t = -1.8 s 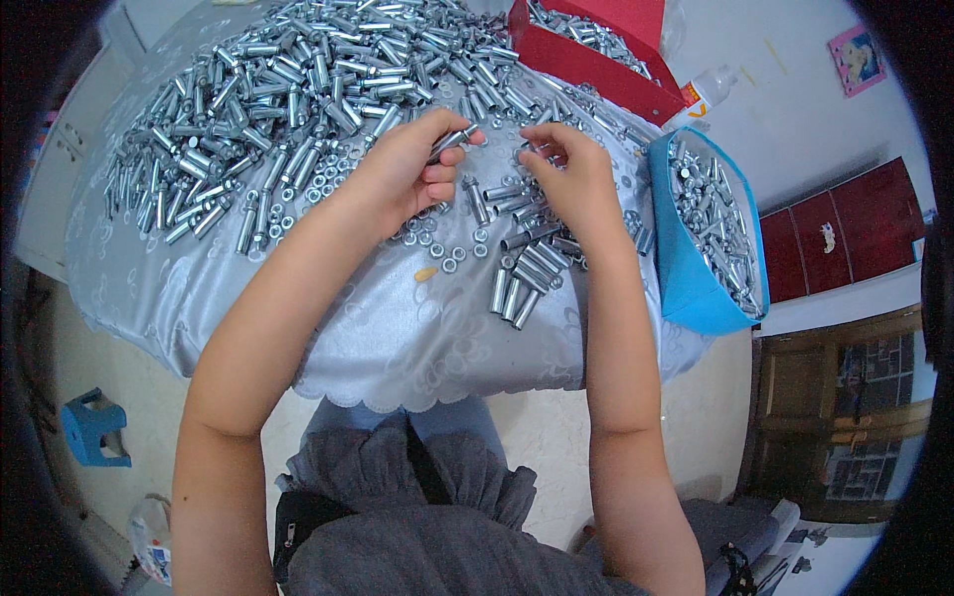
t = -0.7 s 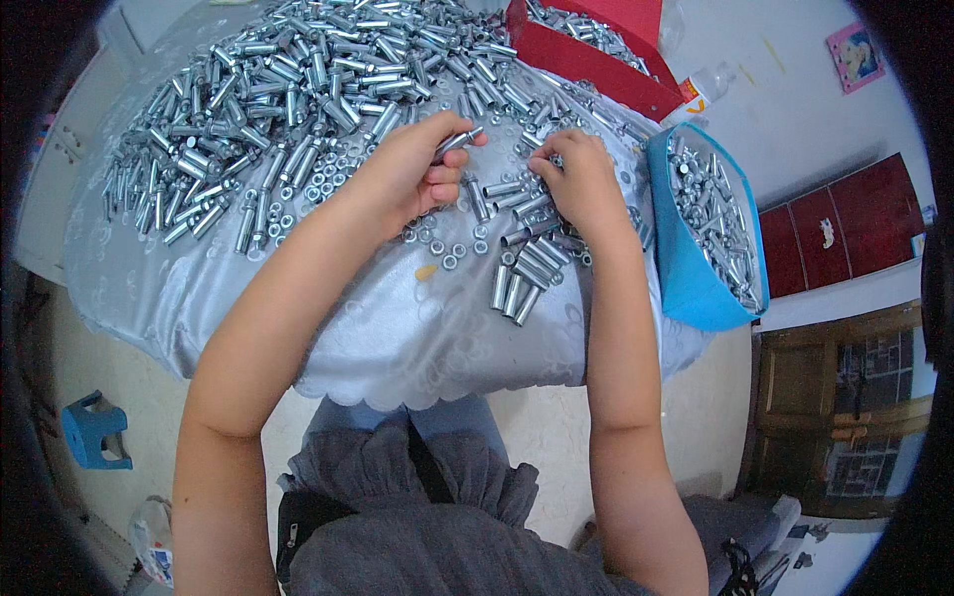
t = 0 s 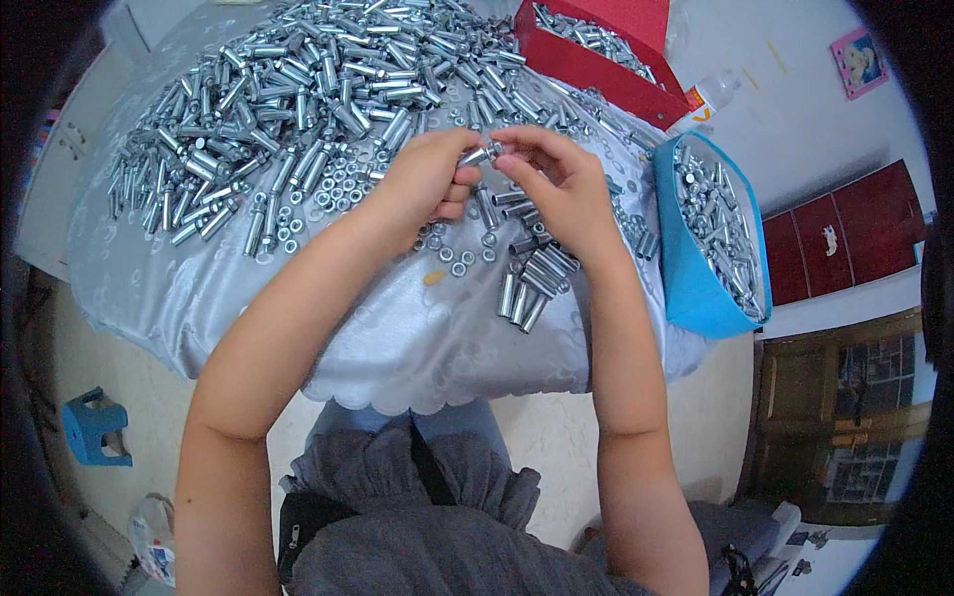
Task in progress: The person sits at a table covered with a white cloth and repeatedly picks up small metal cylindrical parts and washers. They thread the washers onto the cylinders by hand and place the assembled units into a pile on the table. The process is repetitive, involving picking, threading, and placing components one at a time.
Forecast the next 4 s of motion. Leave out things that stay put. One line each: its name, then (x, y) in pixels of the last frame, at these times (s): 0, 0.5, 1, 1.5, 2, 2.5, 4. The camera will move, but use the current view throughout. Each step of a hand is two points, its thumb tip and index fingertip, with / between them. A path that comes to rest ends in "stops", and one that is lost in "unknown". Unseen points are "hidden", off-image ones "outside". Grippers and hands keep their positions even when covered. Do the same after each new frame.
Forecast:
silver sleeved anchor bolt: (474, 156) (481, 154) (484, 167) (483, 169) (494, 149) (410, 77) hidden
small silver hex nut: (495, 149) (497, 154) (498, 166) (497, 168) (506, 148) (429, 77) hidden
silver metal sleeve: (510, 197) (510, 197) (510, 197) (510, 197) (510, 197) (510, 197) (515, 177)
left hand: (483, 133)/(483, 153) (486, 123)/(487, 149) (492, 134)/(489, 159) (494, 133)/(496, 155) (499, 149)/(498, 150) (457, 97)/(450, 82) (364, 122)/(366, 93)
right hand: (503, 160)/(497, 138) (518, 157)/(520, 144) (510, 180)/(511, 160) (503, 180)/(505, 156) (512, 152)/(516, 163) (555, 123)/(552, 142) (545, 173)/(542, 174)

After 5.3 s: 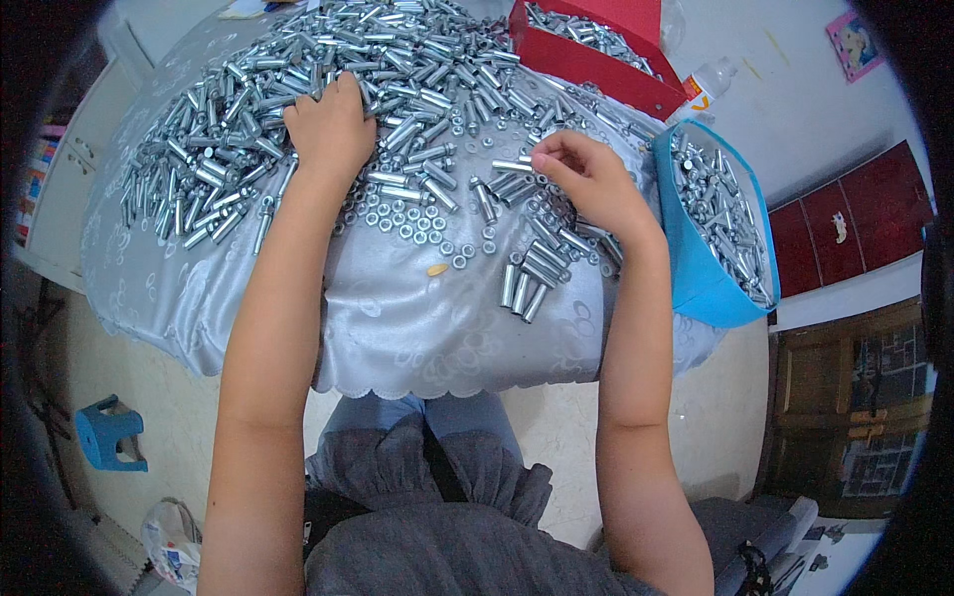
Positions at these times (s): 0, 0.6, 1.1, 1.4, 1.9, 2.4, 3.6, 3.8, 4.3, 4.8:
silver metal sleeve: (513, 165) (510, 170) (506, 171) (508, 171) (509, 171) (503, 170) (556, 129) (525, 130) (505, 164) (537, 127)
silver threaded bolt: hidden hidden hidden hidden hidden hidden (470, 135) (485, 142) (491, 139) (479, 141)
left hand: (360, 120)/(351, 86) (359, 119)/(360, 89) (375, 118)/(383, 78) (398, 103)/(383, 88) (374, 89)/(383, 84) (368, 77)/(360, 66) (485, 152)/(481, 131) (471, 143)/(477, 145) (484, 138)/(488, 137) (485, 140)/(490, 136)
right hand: (538, 162)/(540, 162) (537, 166)/(537, 164) (533, 165)/(533, 164) (537, 167)/(535, 165) (537, 167)/(535, 167) (527, 166)/(527, 162) (560, 131)/(563, 119) (536, 142)/(535, 124) (517, 176)/(506, 156) (545, 127)/(535, 109)

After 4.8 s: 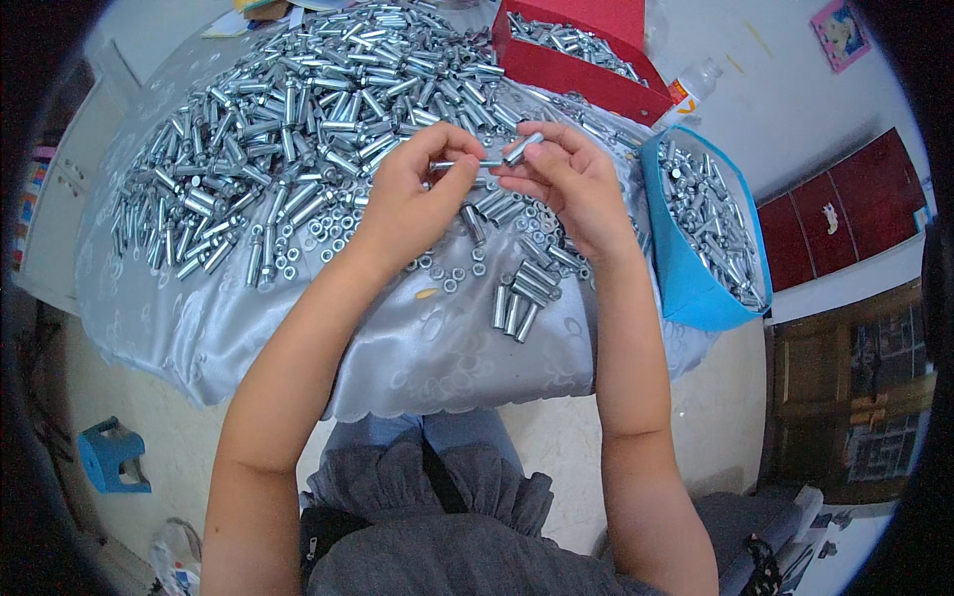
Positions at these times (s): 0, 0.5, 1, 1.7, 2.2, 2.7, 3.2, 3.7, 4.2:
silver metal sleeve: (523, 148) (491, 157) (465, 156) (428, 152) (423, 152) stops
silver threaded bolt: (465, 164) (453, 162) (470, 156) (432, 151) (427, 151) stops
left hand: (471, 163)/(477, 158) (473, 153)/(467, 131) (493, 155)/(485, 159) (463, 139)/(471, 152) (437, 129)/(443, 160) (441, 118)/(443, 153) (448, 131)/(449, 162) stops
right hand: (531, 146)/(520, 127) (506, 158)/(498, 148) (493, 164)/(480, 141) (502, 186)/(498, 178) (524, 179)/(520, 170) (508, 179)/(506, 163) (533, 190)/(532, 177) (555, 186)/(556, 181) (551, 196)/(549, 187)

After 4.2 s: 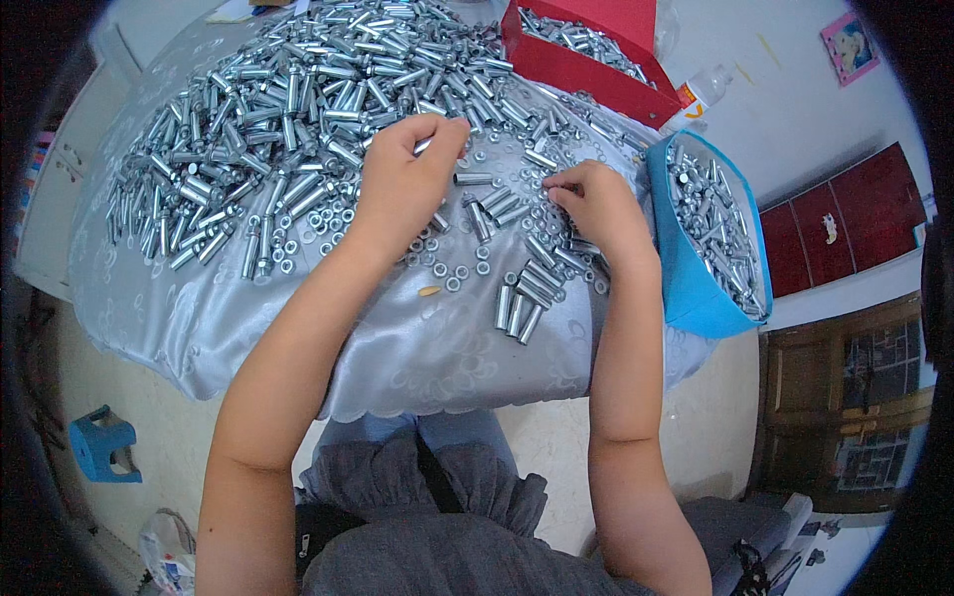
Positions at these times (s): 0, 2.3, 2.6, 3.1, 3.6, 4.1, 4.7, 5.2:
silver threaded bolt: (426, 143) (431, 142) (428, 141) (426, 140) (431, 143) (456, 149) (484, 156) hidden
small silver washer: hidden hidden hidden hidden hidden (504, 144) (500, 157) (496, 168)
left hand: (462, 124)/(457, 158) (464, 125)/(461, 154) (462, 121)/(462, 154) (462, 121)/(460, 153) (465, 123)/(461, 153) (467, 129)/(465, 161) (475, 148)/(469, 178) (484, 161)/(484, 186)
right hand: (556, 195)/(554, 186) (506, 162)/(508, 152) (514, 167)/(516, 156) (516, 168)/(515, 156) (508, 172)/(510, 160) (505, 151)/(507, 144) (511, 155)/(501, 150) (508, 167)/(498, 159)

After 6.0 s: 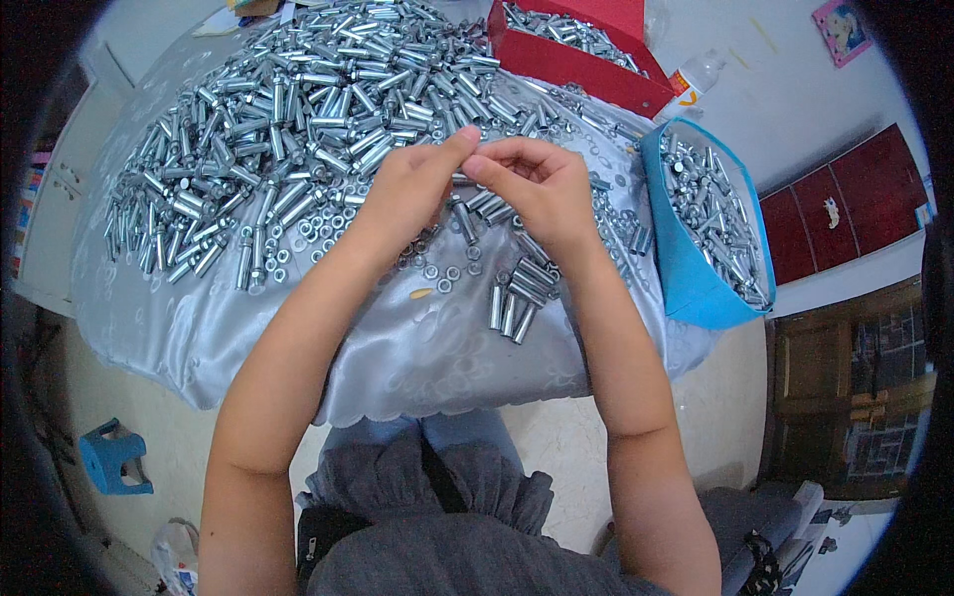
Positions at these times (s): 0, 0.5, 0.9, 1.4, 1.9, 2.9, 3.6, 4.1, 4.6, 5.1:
silver metal sleeve: hidden hidden (436, 158) (443, 163) (451, 166) stops
silver threaded bolt: hidden hidden (443, 155) (452, 160) (459, 163) stops
small silver hex nut: hidden hidden hidden (480, 189) (486, 141) (474, 160) stops
left hand: (473, 136)/(463, 182) (474, 142)/(463, 172) (449, 136)/(455, 161) (457, 141)/(461, 167) (463, 146)/(467, 173) (455, 132)/(459, 166) stops
right hand: (474, 167)/(472, 158) (484, 172)/(485, 155) (490, 184)/(497, 180) (496, 206)/(496, 187) (489, 161)/(491, 146) (479, 174)/(478, 155) (483, 179)/(485, 158) (485, 181)/(486, 173) (491, 191)/(491, 156) (495, 188)/(499, 161)

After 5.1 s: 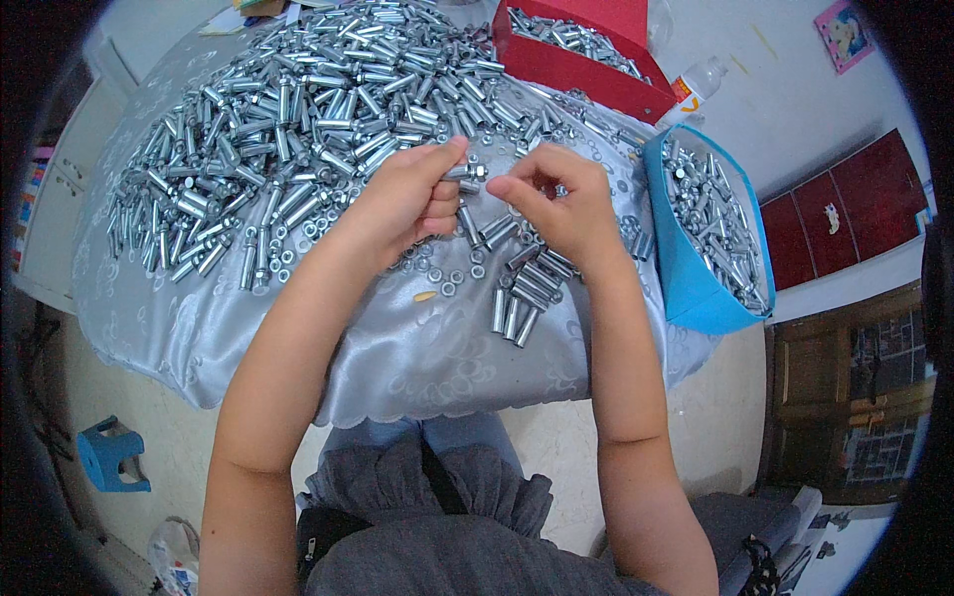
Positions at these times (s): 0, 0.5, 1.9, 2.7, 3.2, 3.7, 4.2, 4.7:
silver metal sleeve: (456, 173) (459, 180) (482, 211) hidden hidden hidden hidden hidden
silver threaded bolt: (465, 171) (467, 180) (483, 209) hidden hidden hidden hidden hidden
left hand: (462, 137)/(464, 166) (465, 141)/(466, 173) (514, 226)/(501, 215) (378, 109)/(342, 56) (455, 188)/(455, 153) (455, 192)/(450, 179) (458, 168)/(450, 163) (360, 148)/(317, 139)
right hand: (498, 192)/(503, 165) (493, 198)/(499, 172) (562, 126)/(557, 130) (544, 134)/(543, 138) (555, 129)/(553, 133) (539, 141)/(540, 135) (481, 195)/(486, 173) (488, 189)/(490, 177)

